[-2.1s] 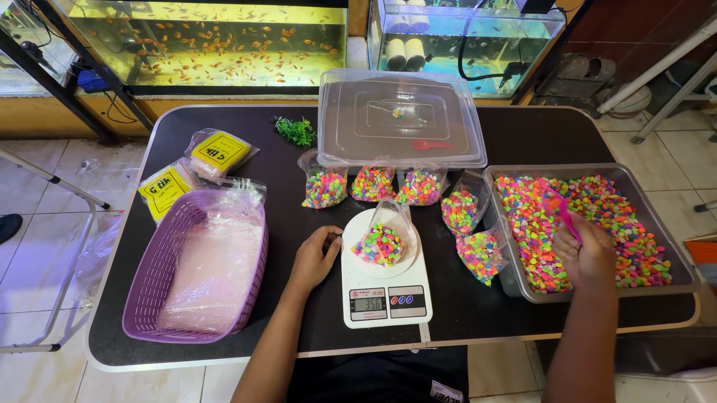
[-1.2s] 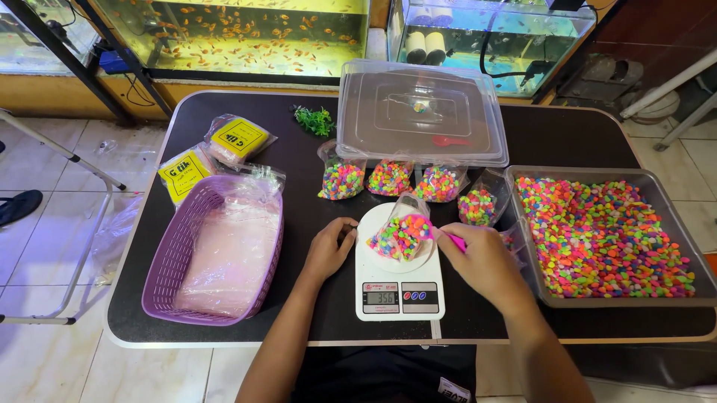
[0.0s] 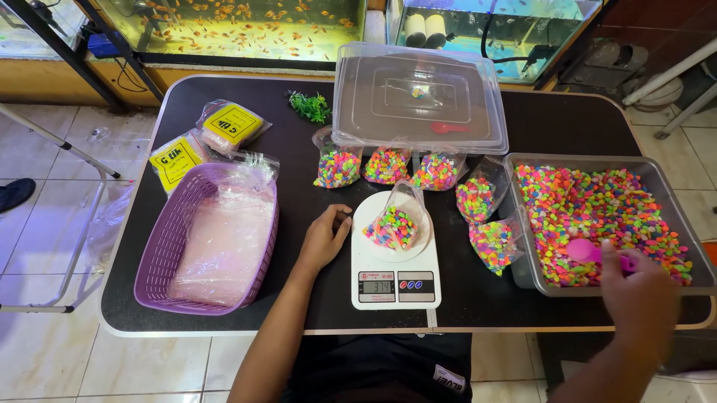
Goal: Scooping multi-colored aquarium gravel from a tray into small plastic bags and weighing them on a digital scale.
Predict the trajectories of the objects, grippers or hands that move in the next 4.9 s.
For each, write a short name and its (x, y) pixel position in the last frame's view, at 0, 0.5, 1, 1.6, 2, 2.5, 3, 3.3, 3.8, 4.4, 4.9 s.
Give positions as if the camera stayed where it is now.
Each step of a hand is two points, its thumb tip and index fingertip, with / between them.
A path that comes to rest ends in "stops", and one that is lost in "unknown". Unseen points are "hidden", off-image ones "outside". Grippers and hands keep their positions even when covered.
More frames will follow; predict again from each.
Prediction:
pink plastic scoop: (595, 254) (595, 253) (574, 227) (573, 233) (563, 229) (575, 221) (582, 218) (573, 227) stops
right hand: (603, 242)/(618, 256) (599, 246)/(609, 263) (577, 221)/(572, 242) (579, 229)/(577, 259) (571, 230)/(563, 243) (587, 225)/(583, 252) (591, 224)/(588, 253) (578, 226)/(572, 252) stops

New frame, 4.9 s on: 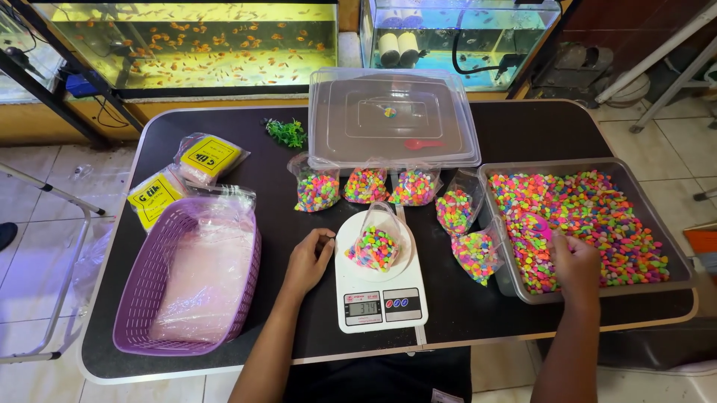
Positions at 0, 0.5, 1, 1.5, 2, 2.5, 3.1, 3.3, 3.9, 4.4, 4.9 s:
pink plastic scoop: (544, 229) (548, 223) (470, 228) (397, 240) (516, 211) (581, 227) (573, 209) (572, 211) (569, 212) stops
right hand: (554, 233)/(549, 257) (560, 231)/(556, 257) (491, 238)/(484, 235) (399, 245)/(408, 251) (520, 217)/(529, 227) (583, 218)/(598, 231) (573, 201)/(580, 209) (573, 202)/(580, 209) (576, 204)/(578, 208) (571, 209)/(572, 210) (575, 212)/(575, 213)

